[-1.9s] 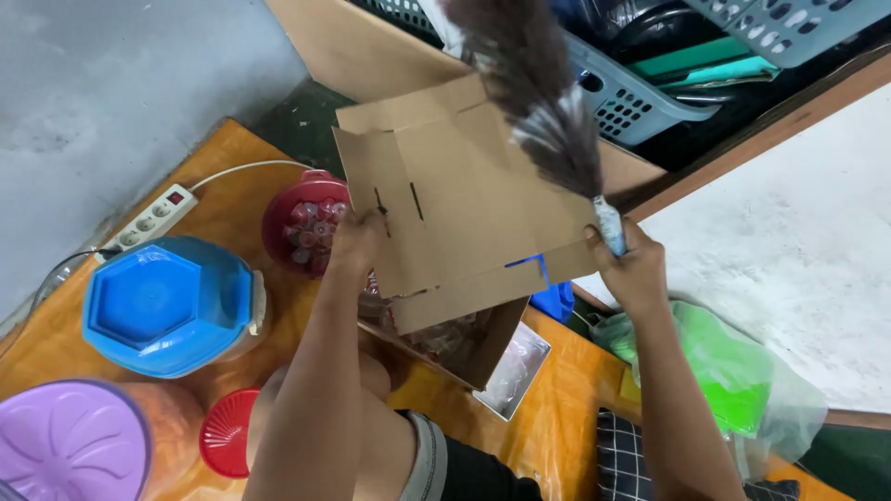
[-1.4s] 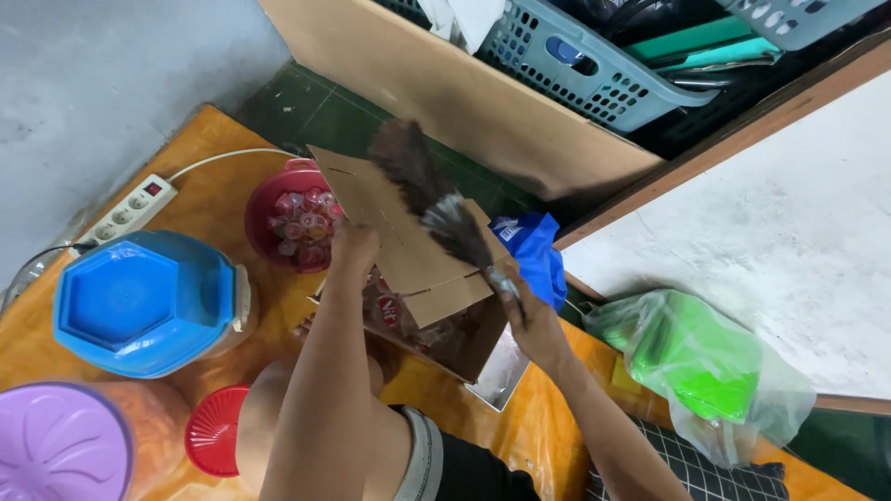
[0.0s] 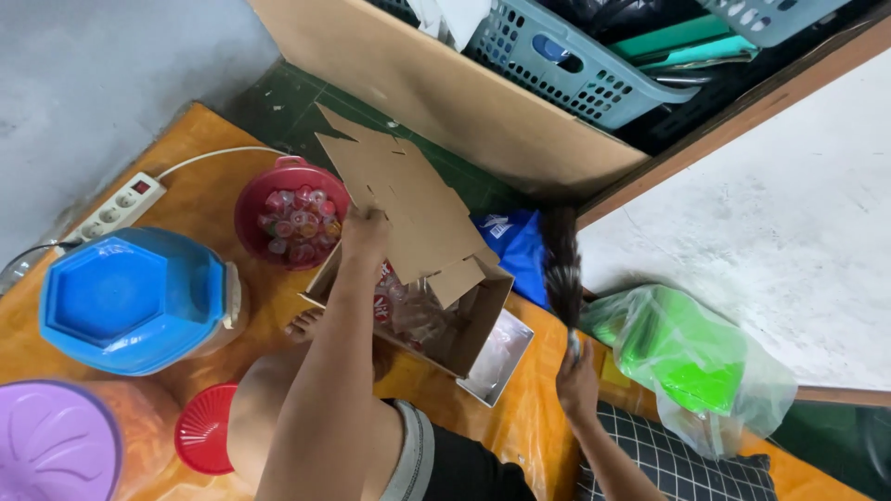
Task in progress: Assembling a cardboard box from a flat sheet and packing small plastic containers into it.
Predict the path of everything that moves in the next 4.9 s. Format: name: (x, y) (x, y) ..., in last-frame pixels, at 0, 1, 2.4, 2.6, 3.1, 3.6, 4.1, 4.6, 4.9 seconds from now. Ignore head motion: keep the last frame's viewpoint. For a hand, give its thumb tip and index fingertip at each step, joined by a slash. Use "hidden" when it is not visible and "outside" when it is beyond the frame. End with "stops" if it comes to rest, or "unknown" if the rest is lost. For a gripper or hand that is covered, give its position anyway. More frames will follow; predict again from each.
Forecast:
brown foldable cardboard box: (409, 209) outside outside outside outside outside outside outside outside
left hand: (374, 216)/(375, 202) outside outside outside outside outside outside outside outside
right hand: (569, 348)/(587, 342) (488, 247)/(499, 224) outside outside outside outside outside outside outside

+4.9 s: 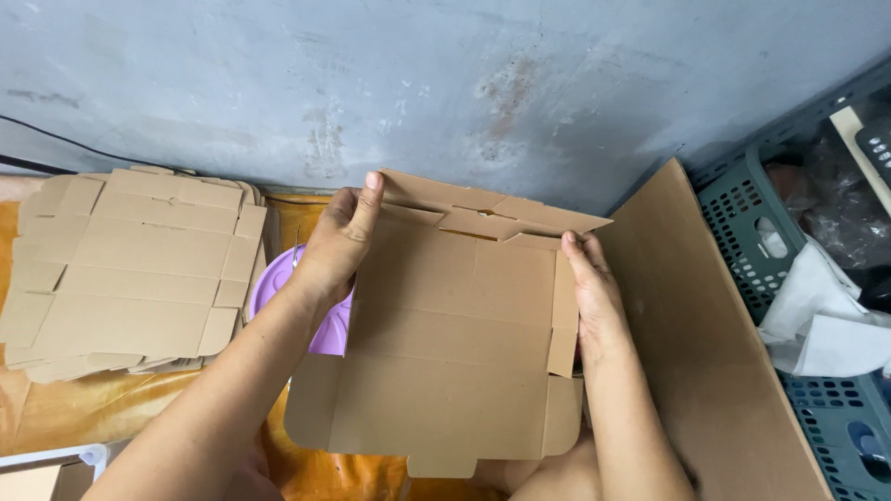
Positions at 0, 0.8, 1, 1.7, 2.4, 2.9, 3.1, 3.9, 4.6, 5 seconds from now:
brown foldable cardboard box: (445, 320) (446, 320) (444, 320) (440, 315) (441, 316) (437, 317) (435, 319) (441, 320) (453, 351) (441, 363)
left hand: (370, 175)/(377, 206) (381, 196)/(382, 197) (385, 212)/(388, 198) (377, 212)/(394, 181) (371, 209)/(390, 186) (390, 217)/(387, 191) (377, 217)/(377, 197) (386, 238)/(378, 210) (391, 291)/(395, 259) (432, 308)/(412, 278)
right hand: (562, 233)/(563, 240) (593, 221)/(564, 218) (566, 235)/(558, 225) (548, 242)/(553, 216) (557, 235)/(557, 212) (530, 253)/(547, 212) (524, 271)/(549, 214) (519, 281)/(547, 223) (514, 290)/(531, 236) (488, 302)/(505, 239)

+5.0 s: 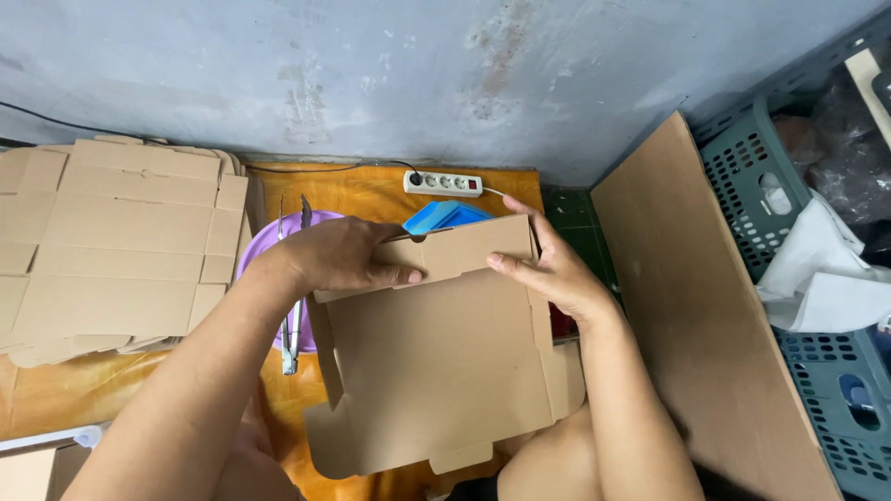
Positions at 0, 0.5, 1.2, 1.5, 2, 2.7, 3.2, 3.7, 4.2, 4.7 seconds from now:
brown foldable cardboard box: (437, 338) (430, 337) (427, 325) (430, 317) (446, 304) (443, 309) (439, 311) (446, 302) (432, 328) (418, 338)
left hand: (426, 282)/(404, 250) (415, 282)/(394, 255) (407, 281)/(391, 246) (399, 280)/(390, 243) (406, 263)/(397, 226) (407, 265)/(402, 229) (416, 265)/(407, 226) (366, 232)/(371, 176) (391, 274)/(383, 200) (437, 260)/(396, 219)
right hand: (485, 274)/(502, 205) (488, 267)/(496, 208) (504, 240)/(495, 198) (511, 239)/(495, 195) (515, 227)/(508, 190) (497, 242)/(509, 187) (500, 249)/(512, 199) (534, 222)/(547, 194) (490, 241)/(498, 218) (475, 250)/(481, 230)

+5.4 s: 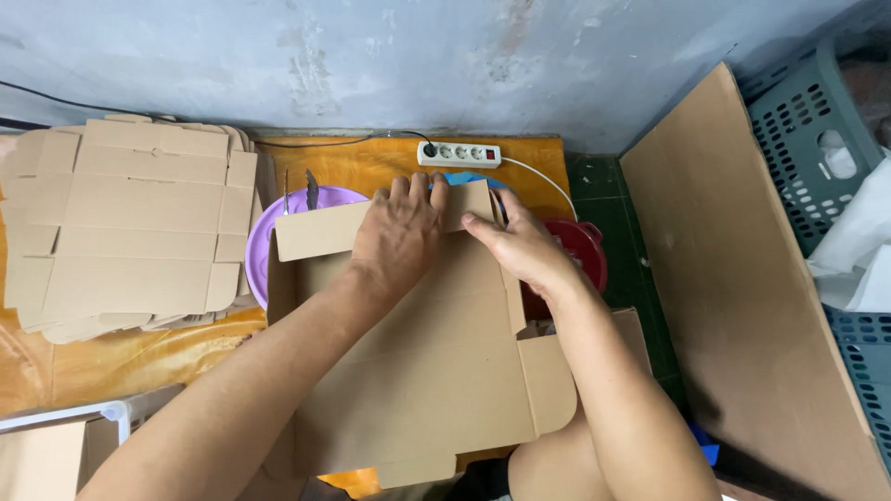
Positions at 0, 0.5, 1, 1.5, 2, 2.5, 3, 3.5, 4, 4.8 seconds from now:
brown foldable cardboard box: (406, 320) (423, 316) (418, 320) (423, 306) (433, 309) (441, 302) (444, 307) (434, 136) (438, 3) (480, 118)
left hand: (427, 228)/(433, 177) (410, 233)/(405, 180) (379, 232)/(388, 198) (385, 227)/(397, 202) (398, 227)/(414, 216) (362, 231)/(390, 208) (402, 256)/(408, 216) (317, 96)/(336, 105) (305, 112)/(341, 99) (300, 87)/(332, 53)
right hand: (463, 219)/(483, 190) (498, 215)/(510, 187) (496, 213)/(501, 191) (485, 207)/(491, 182) (502, 212)/(504, 187) (521, 206)/(526, 188) (514, 208)/(516, 188) (580, 167)/(604, 132) (501, 178)/(549, 135) (633, 169)/(628, 133)

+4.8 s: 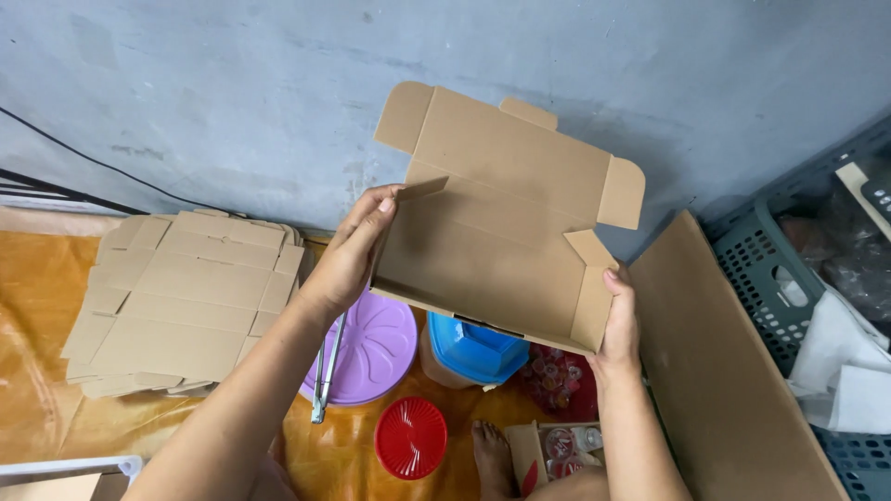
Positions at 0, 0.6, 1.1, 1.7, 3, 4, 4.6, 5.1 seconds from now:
brown foldable cardboard box: (498, 228) (495, 238) (495, 239) (481, 240) (471, 247) (477, 248) (476, 250) (473, 261)
left hand: (388, 200)/(408, 183) (397, 211)/(401, 219) (395, 204)/(391, 191) (381, 200)/(384, 202) (373, 202)/(359, 193) (367, 188)/(384, 215) (381, 208)/(388, 192) (372, 203)/(385, 207)
right hand: (608, 272)/(605, 248) (609, 258)/(587, 260) (608, 255)/(603, 248) (625, 265)/(605, 244) (563, 274)/(567, 253) (566, 272)/(565, 256) (562, 272)/(563, 260) (566, 269)/(563, 263)

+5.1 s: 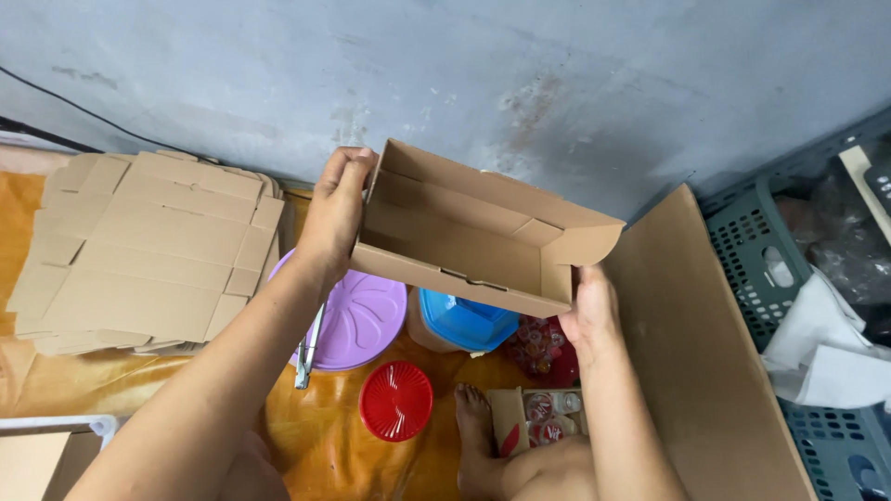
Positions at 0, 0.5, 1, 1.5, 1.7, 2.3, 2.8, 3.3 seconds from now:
brown foldable cardboard box: (476, 231) (476, 236) (466, 244) (468, 237) (467, 239) (459, 242) (452, 242) (480, 248)
left hand: (369, 159)/(382, 165) (373, 154)/(381, 167) (376, 163)/(381, 162) (375, 172)/(383, 156) (409, 190)/(395, 173) (401, 193)/(397, 188) (373, 182)/(380, 198) (401, 199)/(422, 187)
right hand: (573, 244)/(567, 237) (572, 251)/(558, 244) (590, 231)/(562, 226) (564, 247)/(570, 218) (565, 249)/(569, 218) (541, 236)/(544, 233) (552, 234)/(534, 230) (586, 234)/(562, 244)

